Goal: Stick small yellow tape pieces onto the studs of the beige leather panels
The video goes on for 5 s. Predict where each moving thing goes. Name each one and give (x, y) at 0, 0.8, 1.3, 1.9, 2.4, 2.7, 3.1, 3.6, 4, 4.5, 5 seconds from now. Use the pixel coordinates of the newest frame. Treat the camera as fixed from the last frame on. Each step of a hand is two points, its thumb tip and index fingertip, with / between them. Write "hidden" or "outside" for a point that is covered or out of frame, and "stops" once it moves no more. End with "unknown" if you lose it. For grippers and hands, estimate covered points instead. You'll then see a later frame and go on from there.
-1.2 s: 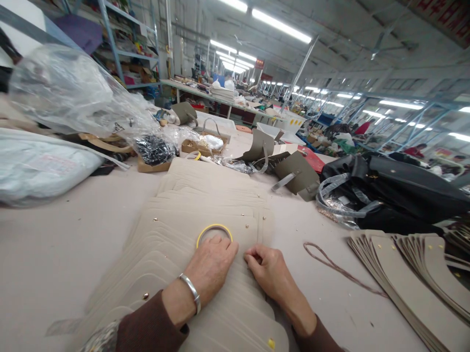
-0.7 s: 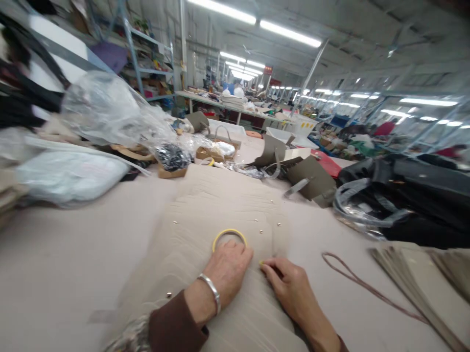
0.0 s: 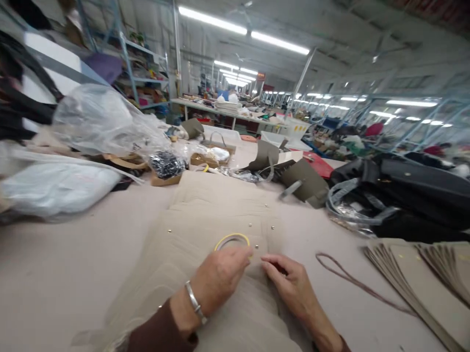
yellow tape roll: (232, 247) (230, 250) (226, 246) (226, 247) (222, 248) (225, 242) (234, 246) (224, 244) (216, 243) stops
left hand: (245, 262)/(255, 251) (246, 262)/(248, 271) (236, 262)/(242, 265) (232, 263)/(242, 267) (234, 261)/(240, 265) (241, 255)/(247, 249) (247, 264)/(254, 248) unknown
right hand: (264, 262)/(258, 265) (259, 264)/(252, 269) (257, 246)/(255, 252) (261, 248)/(260, 249) (255, 254)/(252, 258) (254, 268)/(252, 273) (255, 262)/(246, 262) (252, 261)/(247, 263) (254, 236)/(253, 243) (250, 238)/(247, 236) (250, 241)/(247, 244)

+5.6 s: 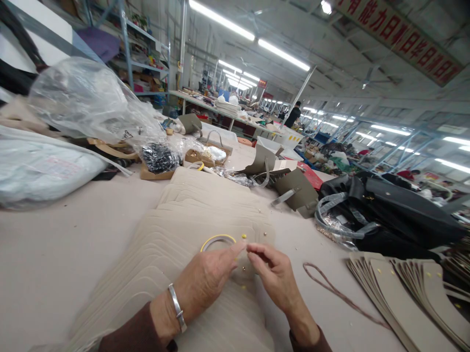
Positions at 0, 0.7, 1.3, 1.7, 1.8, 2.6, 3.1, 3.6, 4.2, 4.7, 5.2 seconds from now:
yellow tape roll: (219, 249) (216, 252) (215, 250) (215, 254) (215, 253) (214, 252) (215, 236) (211, 226) (215, 233) (207, 238) (214, 249)
left hand: (234, 265)/(246, 247) (229, 265)/(234, 273) (225, 267)/(229, 271) (225, 270)/(230, 277) (225, 272)/(230, 277) (225, 270)/(230, 276) (220, 256)/(229, 262) (214, 240)/(230, 238) (221, 247)/(231, 248) (219, 254)/(226, 252) (225, 268)/(232, 267)
right hand: (251, 254)/(245, 249) (248, 269)/(240, 273) (246, 267)/(245, 275) (247, 272)/(244, 280) (246, 273)/(243, 281) (245, 268)/(239, 271) (244, 279)/(247, 294) (253, 262)/(248, 258) (262, 262)/(245, 252) (265, 261)/(253, 249) (264, 260)/(255, 252)

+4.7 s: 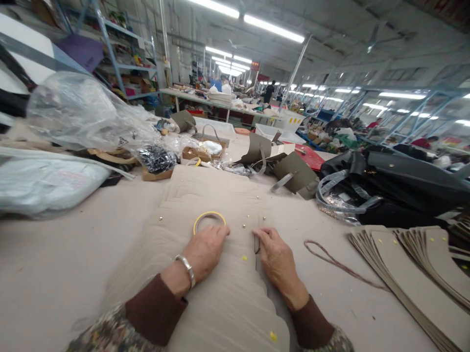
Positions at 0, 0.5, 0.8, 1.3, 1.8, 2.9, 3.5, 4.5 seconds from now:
yellow tape roll: (209, 227) (215, 236) (223, 245) (222, 243) (220, 241) (217, 247) (221, 240) (219, 243)
left hand: (222, 240)/(229, 238) (226, 251)/(234, 250) (236, 252)/(248, 237) (234, 259)/(245, 245) (234, 255)/(236, 266) (228, 263)/(234, 268) (231, 258)/(235, 264) (232, 256)/(236, 263)
right hand: (266, 242)/(253, 233) (263, 241)/(255, 235) (251, 251)/(243, 247) (245, 258)/(239, 260) (241, 251)/(242, 259) (246, 261)/(245, 252) (245, 261)/(246, 272) (246, 258)/(240, 263)

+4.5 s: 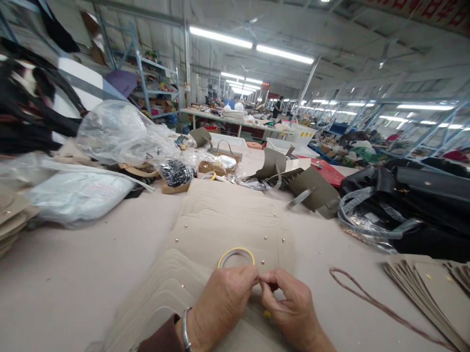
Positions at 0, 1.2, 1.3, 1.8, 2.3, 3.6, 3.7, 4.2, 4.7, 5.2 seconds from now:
left hand: (251, 280)/(255, 288) (244, 284)/(253, 287) (243, 285)/(251, 290) (243, 277)/(251, 285) (258, 280)/(266, 258) (246, 278)/(253, 284) (246, 278)/(253, 283) (246, 278)/(253, 284) (249, 278)/(254, 287) (256, 275)/(262, 275)
right hand: (266, 284)/(260, 288) (266, 260)/(266, 252) (270, 260)/(269, 257) (266, 268)/(262, 273) (269, 279)/(259, 273) (271, 271)/(268, 279) (271, 272)/(267, 279) (273, 269)/(272, 272) (268, 270)/(261, 270) (270, 289)/(268, 293)

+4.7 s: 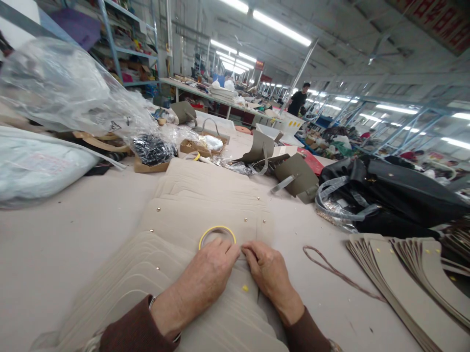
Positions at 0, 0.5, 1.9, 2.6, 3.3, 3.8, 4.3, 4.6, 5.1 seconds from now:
small yellow tape piece: hidden hidden (244, 252) hidden hidden (249, 237) (249, 236) hidden hidden
left hand: (229, 259)/(233, 266) (235, 255)/(242, 256) (234, 256)/(239, 266) (223, 258)/(232, 261) (224, 259)/(232, 262) (230, 262)/(232, 267) (224, 260)/(231, 265) (225, 258)/(231, 263) (238, 262)/(250, 241)
right hand: (247, 250)/(241, 251) (248, 268)/(246, 272) (243, 251)/(243, 255) (250, 235)/(247, 242) (250, 236)/(246, 241) (250, 269)/(246, 277) (253, 240)/(248, 245) (249, 242)/(245, 249) (253, 257)/(244, 249)

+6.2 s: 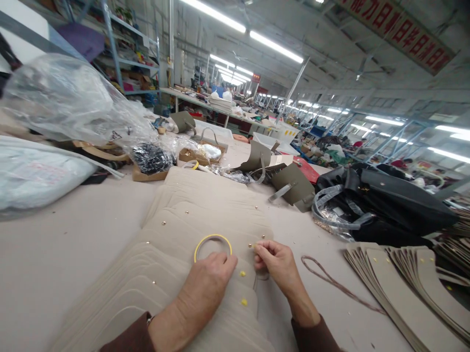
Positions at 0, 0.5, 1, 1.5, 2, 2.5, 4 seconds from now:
yellow tape roll: (213, 252) (211, 253) (210, 253) (219, 256) (221, 254) (221, 250) (222, 261)
left hand: (226, 267)/(230, 274) (221, 268)/(228, 273) (221, 269)/(227, 274) (238, 272)/(247, 252) (237, 270)/(243, 262) (236, 262)/(235, 271) (228, 282)/(235, 293)
right hand: (254, 244)/(254, 250) (250, 244)/(248, 246) (253, 247)/(249, 252) (253, 251)/(248, 247) (249, 270)/(241, 275) (255, 249)/(255, 255) (248, 282)/(245, 290)

